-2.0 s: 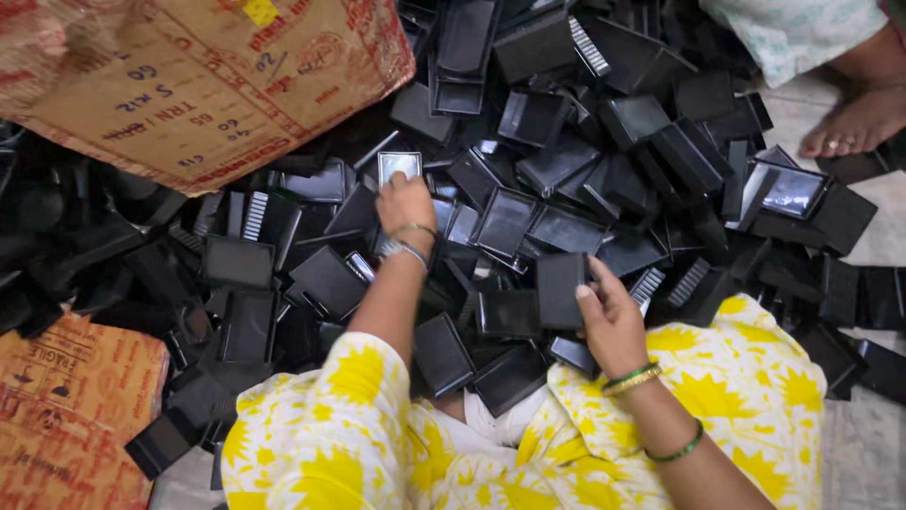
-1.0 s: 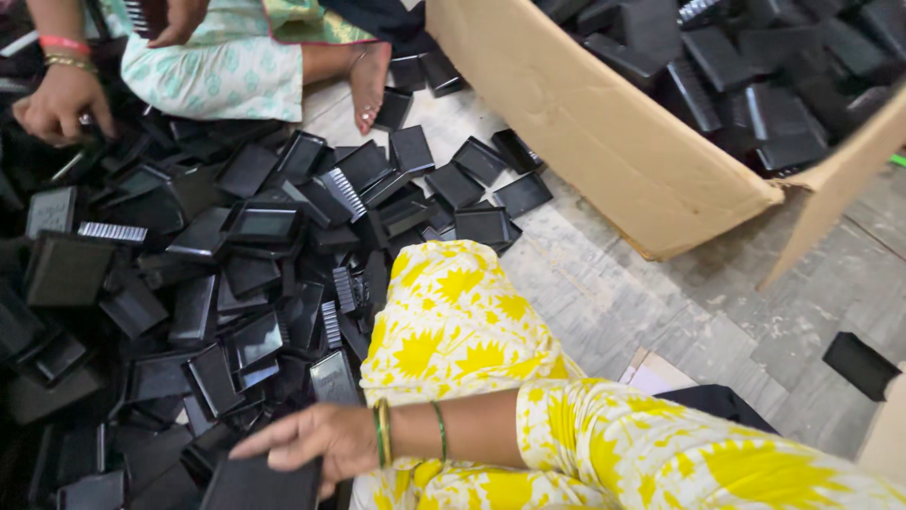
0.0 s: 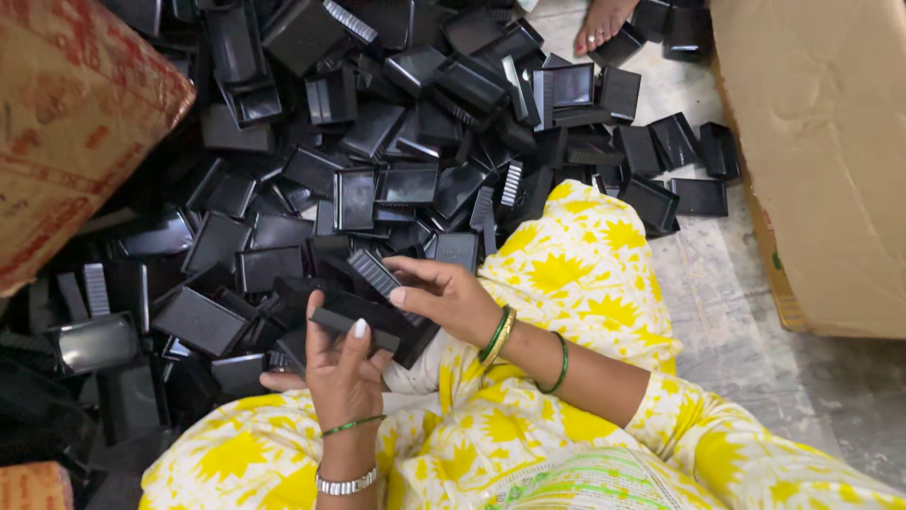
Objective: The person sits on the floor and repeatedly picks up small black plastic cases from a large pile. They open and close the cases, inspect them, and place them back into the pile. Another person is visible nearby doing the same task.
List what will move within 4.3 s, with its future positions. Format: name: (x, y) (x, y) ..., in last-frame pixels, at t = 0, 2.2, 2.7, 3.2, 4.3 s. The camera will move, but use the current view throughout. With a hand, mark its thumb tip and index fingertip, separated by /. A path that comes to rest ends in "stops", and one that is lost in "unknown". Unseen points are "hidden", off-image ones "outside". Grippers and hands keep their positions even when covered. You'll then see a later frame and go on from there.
black plastic case: hidden (405, 89) (329, 202) hidden hidden
black plastic case lid: hidden hidden hidden (353, 129) (336, 351)
right hand: (400, 299)/(384, 264) (406, 125)/(410, 92) (354, 203)/(335, 170) (358, 156)/(358, 117) (364, 236)/(376, 207)

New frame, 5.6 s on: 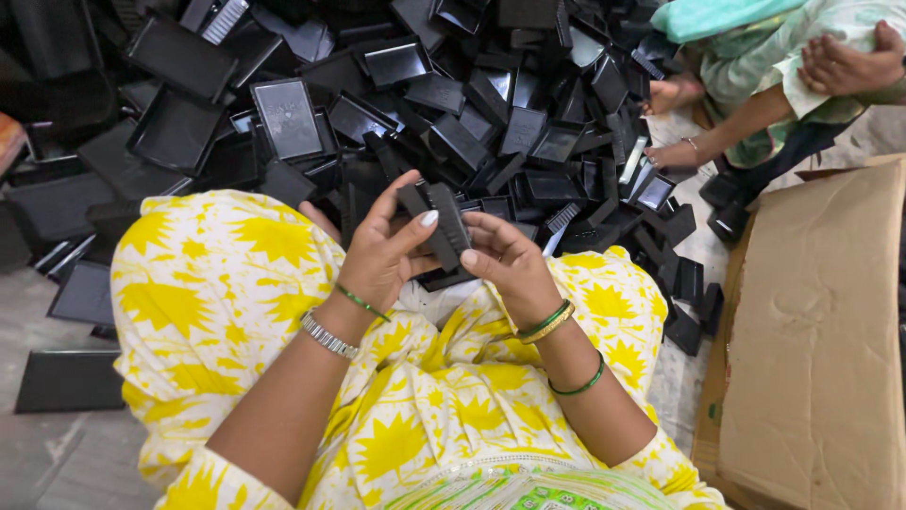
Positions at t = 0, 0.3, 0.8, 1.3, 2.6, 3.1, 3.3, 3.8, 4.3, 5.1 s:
black plastic case lid: (426, 227) (434, 238) (443, 125) hidden hidden hidden hidden hidden hidden hidden
black ribbed plastic case half: (450, 222) (453, 233) (462, 123) hidden hidden hidden hidden hidden hidden hidden
black ribbed plastic case: hidden hidden hidden (415, 143) (438, 169) (491, 41) hidden hidden hidden hidden
left hand: (424, 217)/(414, 175) (438, 232)/(427, 188) (395, 98)/(393, 50) outside (439, 167)/(431, 136) (373, 117)/(389, 115) (333, 98)/(349, 98) (301, 71)/(230, 35) (278, 83)/(207, 52) (389, 160)/(397, 158)
right hand: (470, 253)/(464, 218) (466, 258)/(457, 218) (461, 267)/(458, 237) (417, 180)/(418, 153) (438, 207)/(444, 167) (495, 98)/(513, 58) unknown

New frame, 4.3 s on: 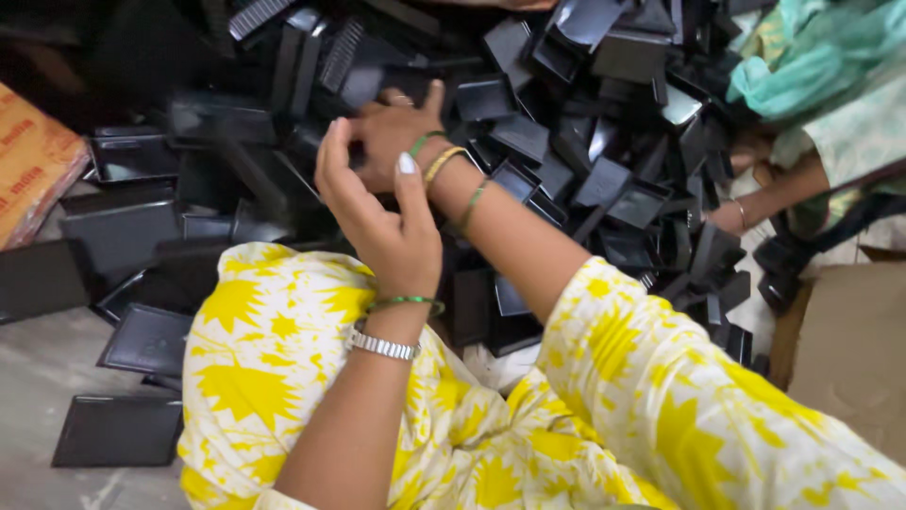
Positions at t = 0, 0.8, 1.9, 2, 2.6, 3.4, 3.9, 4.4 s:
black ribbed plastic case: hidden (588, 237) (521, 235) (520, 232) (653, 216) hidden hidden hidden
black plastic case lid: hidden hidden (584, 213) (584, 213) (571, 203) (560, 194) (494, 203) (456, 194)
left hand: (405, 159)/(339, 123) (482, 225)/(487, 221) (525, 243)/(504, 182) (526, 255)/(511, 189) (502, 219)/(517, 205) (471, 201)/(473, 195) (488, 227)/(485, 176) (463, 199)/(451, 164)
right hand: (341, 193)/(341, 136) (597, 243)/(609, 219) (549, 272)/(538, 235) (539, 275)/(529, 236) (684, 249)/(739, 204) (551, 226)/(583, 194) (530, 184)/(521, 176) (547, 232)/(563, 214)

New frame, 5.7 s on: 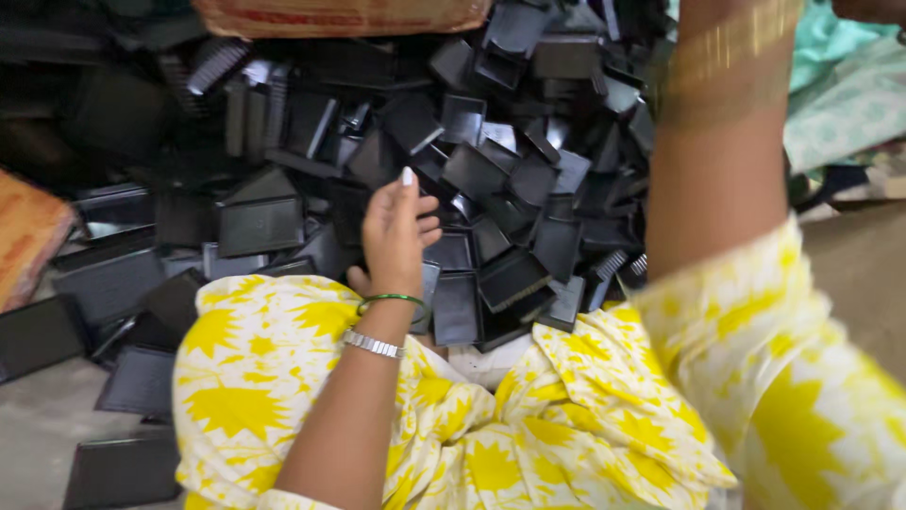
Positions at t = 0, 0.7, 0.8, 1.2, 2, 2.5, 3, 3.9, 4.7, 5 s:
black plastic case lid: (474, 173) (486, 162) (456, 168) (400, 188) (467, 213) (484, 168) hidden hidden hidden hidden
black ribbed plastic case half: hidden hidden hidden (493, 234) (485, 208) (492, 149) hidden hidden hidden hidden
black plastic case lid: hidden hidden hidden hidden hidden hidden hidden (396, 186) (477, 203) (487, 212)
black ribbed plastic case half: hidden hidden hidden hidden hidden hidden hidden (494, 175) (502, 208) (497, 206)
left hand: (405, 180)/(415, 184) (428, 203)/(428, 194) (440, 201)/(440, 196) (395, 185)/(386, 176) (478, 218)/(455, 171) (423, 180)/(434, 167) (415, 186)/(417, 185) (370, 187)/(361, 170) (499, 221)/(461, 164) (500, 220)/(466, 172)
right hand: (601, 13)/outside (515, 166)/(519, 163) (500, 173)/(503, 169) (495, 229)/(496, 220) (504, 247)/(495, 205) (548, 185)/(581, 130) unknown

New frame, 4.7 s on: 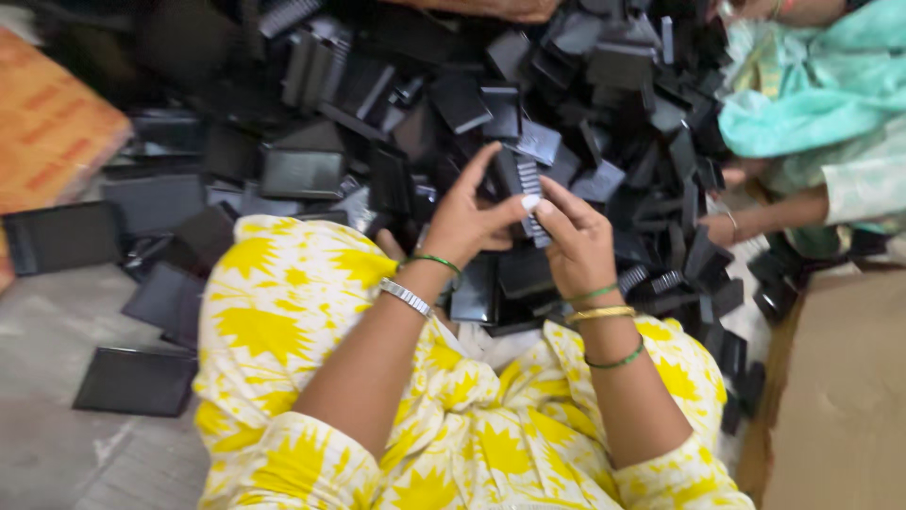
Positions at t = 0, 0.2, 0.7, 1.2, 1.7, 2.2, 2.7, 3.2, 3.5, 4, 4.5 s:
black plastic case lid: (508, 187) (517, 196) (538, 210) hidden hidden hidden hidden hidden hidden hidden hidden
black plastic case lid: hidden hidden hidden hidden hidden (513, 183) (436, 171) (478, 196) (494, 199) (539, 134) hidden
black ribbed plastic case half: hidden hidden hidden hidden hidden hidden (493, 223) (552, 195) (510, 197) (557, 118) hidden
left hand: (528, 206)/(498, 148) (529, 204)/(502, 156) (533, 198)/(536, 185) (420, 138)/(376, 123) (409, 145)/(352, 128) (435, 158)/(417, 140) (441, 149)/(443, 140) (457, 167)/(452, 148) (510, 204)/(488, 158) (455, 149)/(470, 133) (421, 143)/(404, 135)
right hand: (546, 206)/(540, 183) (538, 196)/(526, 171) (559, 169)/(552, 152) outside (376, 169)/(370, 145) (538, 188)/(533, 162) (499, 221)/(499, 191) (533, 223)/(543, 200) (508, 227)/(509, 187) (585, 171)/(631, 102) unknown

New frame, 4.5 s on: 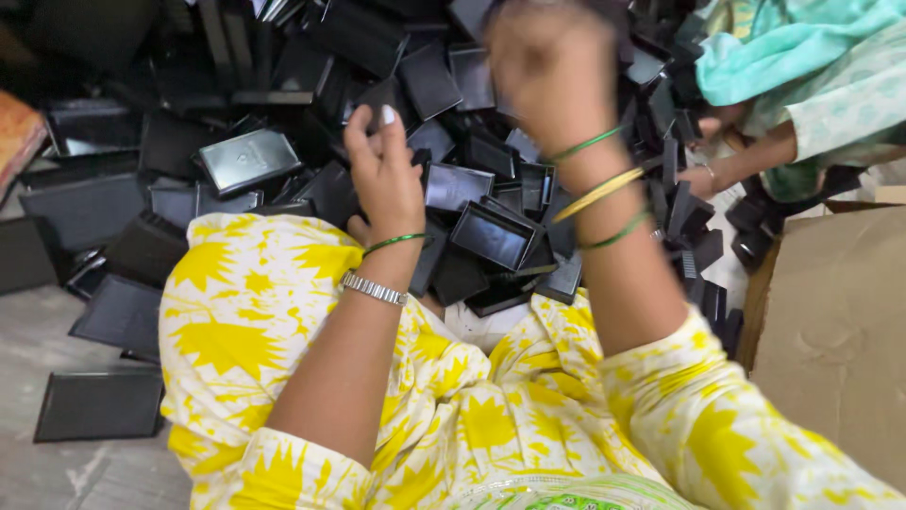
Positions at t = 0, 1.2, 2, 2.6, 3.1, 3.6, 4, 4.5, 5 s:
black plastic case lid: hidden (400, 136) (472, 166) (610, 61) hidden hidden hidden hidden hidden
black ribbed plastic case half: hidden (531, 180) (494, 167) (622, 48) hidden hidden hidden hidden hidden
black plastic case lid: hidden hidden hidden hidden hidden (371, 96) (382, 152) (415, 158) (467, 151)
black plastic case half: hidden hidden hidden hidden hidden hidden hidden (530, 102) (492, 160)
left hand: (388, 118)/(369, 109) (387, 112)/(392, 113) (485, 167)/(465, 120) (445, 126)/(445, 115) (363, 111)/(328, 105) (366, 122)/(324, 116) (344, 122)/(324, 110) (378, 116)/(363, 105) (465, 135)/(447, 97)

